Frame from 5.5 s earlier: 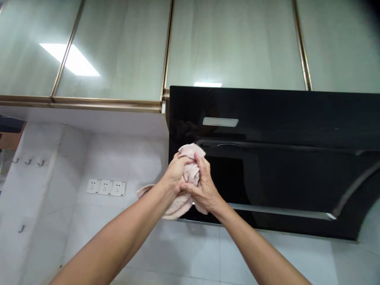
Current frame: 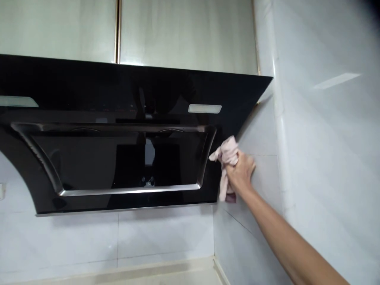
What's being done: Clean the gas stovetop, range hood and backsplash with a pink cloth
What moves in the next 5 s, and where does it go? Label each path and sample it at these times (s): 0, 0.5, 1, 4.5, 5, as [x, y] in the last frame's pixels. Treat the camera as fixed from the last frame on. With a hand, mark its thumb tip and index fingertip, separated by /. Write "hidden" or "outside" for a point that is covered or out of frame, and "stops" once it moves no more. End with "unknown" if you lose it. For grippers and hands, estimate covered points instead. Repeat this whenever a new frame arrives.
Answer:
pink cloth with purple trim: [227, 160] [218, 161] [216, 201] [72, 165] [197, 163]
right hand: [229, 162]/[234, 152] [217, 161]/[220, 153] [219, 196]/[215, 184] [124, 111]/[105, 108] [227, 130]/[225, 125]

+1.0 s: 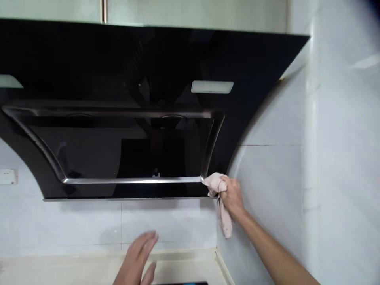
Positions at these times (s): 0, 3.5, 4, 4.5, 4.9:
pink cloth with purple trim: [220, 194] [65, 152] [200, 153] [106, 154] outside
right hand: [224, 189]/[220, 177] [114, 91]/[94, 88] [237, 114]/[235, 108] unknown

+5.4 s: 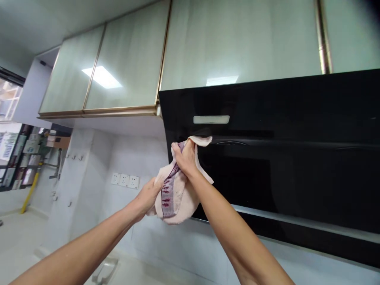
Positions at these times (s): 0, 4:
pink cloth with purple trim: [177, 186] outside
left hand: [170, 177]/[169, 180] outside
right hand: [175, 141]/[186, 135] outside

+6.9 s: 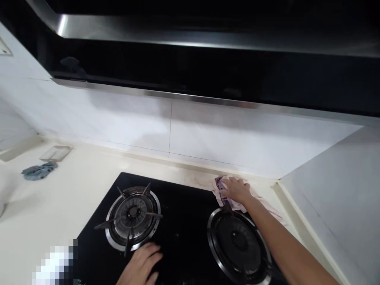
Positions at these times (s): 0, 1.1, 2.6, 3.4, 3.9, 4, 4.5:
pink cloth with purple trim: [237, 195] [249, 196] [247, 194] [238, 191] [233, 190] [233, 190] [223, 189]
right hand: [222, 190]/[222, 182] [223, 179]/[223, 182] [210, 185]/[211, 189] [200, 181]/[201, 185] [199, 182]/[200, 185] [205, 183]/[207, 186] [185, 179]/[186, 181]

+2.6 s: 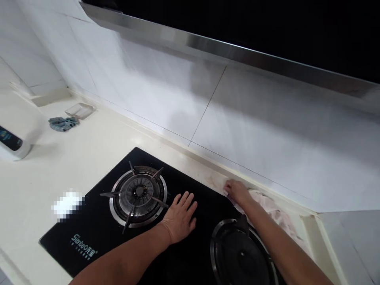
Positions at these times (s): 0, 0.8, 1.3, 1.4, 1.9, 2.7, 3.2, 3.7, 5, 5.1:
pink cloth with purple trim: [268, 212] [258, 206] [253, 203] [252, 202] [240, 197] [243, 195] [272, 216] [228, 188] [257, 210] [262, 212]
right hand: [224, 187]/[224, 191] [214, 179]/[214, 183] [212, 180]/[213, 183] [220, 183]/[221, 187] [198, 172]/[198, 174] [195, 173]/[191, 169] [246, 196]/[239, 186] [190, 167]/[185, 159] [265, 190]/[259, 195] [275, 195]/[268, 200]

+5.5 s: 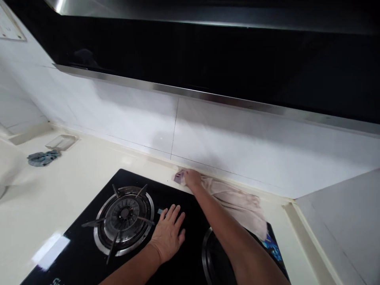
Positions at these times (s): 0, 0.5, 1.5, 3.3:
pink cloth with purple trim: [229, 199] [273, 209] hidden [177, 184]
right hand: [184, 175]/[184, 176] [243, 207]/[244, 209] unknown

